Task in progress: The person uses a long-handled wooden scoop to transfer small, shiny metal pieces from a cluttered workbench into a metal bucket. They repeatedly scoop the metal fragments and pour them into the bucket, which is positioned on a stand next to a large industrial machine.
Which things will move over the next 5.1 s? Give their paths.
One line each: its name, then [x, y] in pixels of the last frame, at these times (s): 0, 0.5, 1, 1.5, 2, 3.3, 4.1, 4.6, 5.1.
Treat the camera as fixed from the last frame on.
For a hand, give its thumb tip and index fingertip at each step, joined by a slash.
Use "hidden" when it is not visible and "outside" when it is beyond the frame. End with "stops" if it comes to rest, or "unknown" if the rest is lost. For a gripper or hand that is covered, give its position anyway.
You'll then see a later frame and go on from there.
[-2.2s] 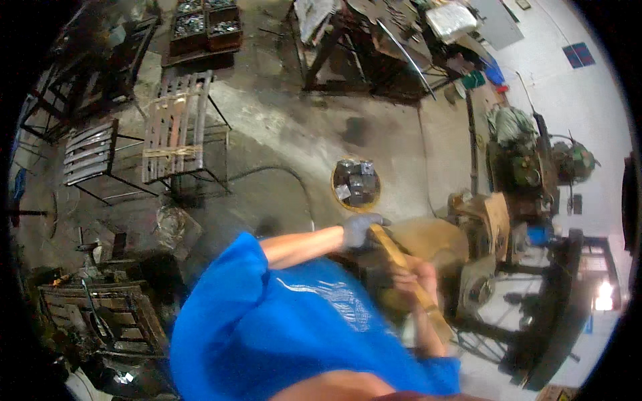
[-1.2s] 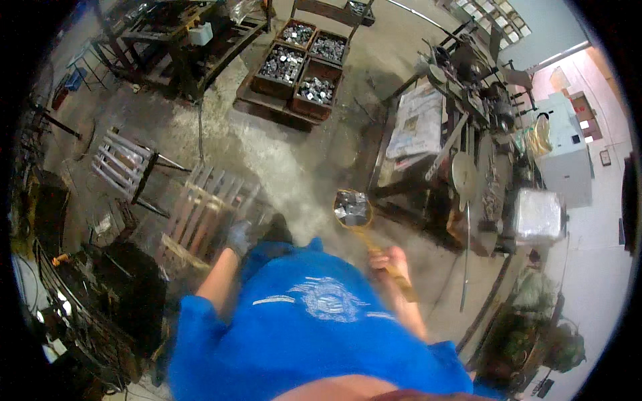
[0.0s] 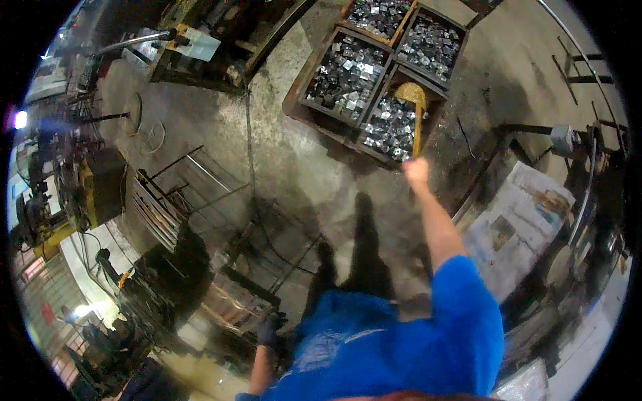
long-handled wooden scoop with wire basket: [417, 112] [403, 119] [272, 189] [227, 210] hidden [243, 333] [230, 345] [229, 337] [233, 338]
left hand: [273, 313]/[278, 309] [274, 303]/[277, 299] [276, 326]/[277, 319] [313, 370]/[314, 366] [323, 375]/[323, 370] [239, 369]/[239, 366] [232, 347]/[232, 344] [232, 340]/[232, 339] [237, 341]/[236, 339]
right hand: [404, 163]/[411, 164] [401, 177]/[403, 178] [326, 240]/[328, 234] [268, 234]/[273, 236] [272, 246]/[275, 249] [250, 337]/[252, 339] [229, 335]/[232, 333] [226, 295]/[223, 288] [220, 328]/[219, 324]

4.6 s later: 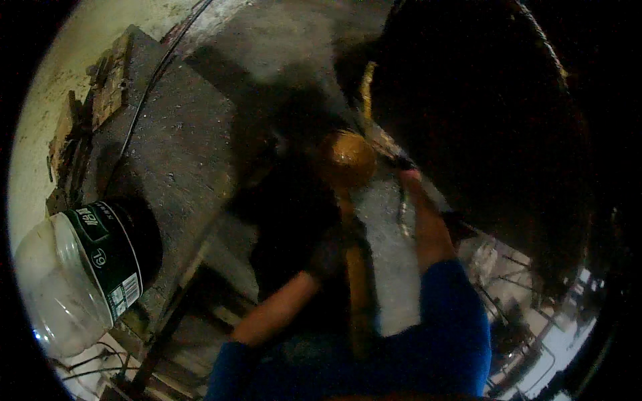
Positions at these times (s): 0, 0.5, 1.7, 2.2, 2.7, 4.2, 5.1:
long-handled wooden scoop with wire basket: [347, 206] [344, 225] hidden hidden hidden hidden hidden
left hand: [354, 238]/[360, 235] [349, 257]/[355, 253] unknown
right hand: [396, 168]/[405, 162] [410, 203]/[410, 192] unknown

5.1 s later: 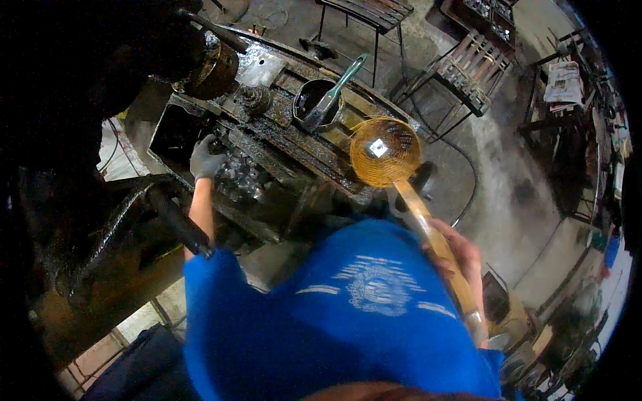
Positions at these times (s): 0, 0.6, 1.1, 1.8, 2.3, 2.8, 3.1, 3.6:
handful of small metal pieces: [216, 147] [394, 149] [378, 149] [383, 147] stops
handful of small metal pieces: hidden hidden hidden hidden hidden hidden [231, 156] [346, 146]
left hand: [222, 156]/[213, 137] [396, 165]/[407, 147] [233, 166]/[228, 154] [240, 165]/[240, 152] [242, 169]/[241, 157] [238, 165]/[240, 154] [237, 160]/[229, 149] [354, 157]/[346, 134]
right hand: [459, 244]/[434, 224] [464, 237]/[421, 230] [469, 237]/[425, 230] [467, 239]/[423, 234] [467, 242]/[424, 236] [467, 239]/[427, 233] stops

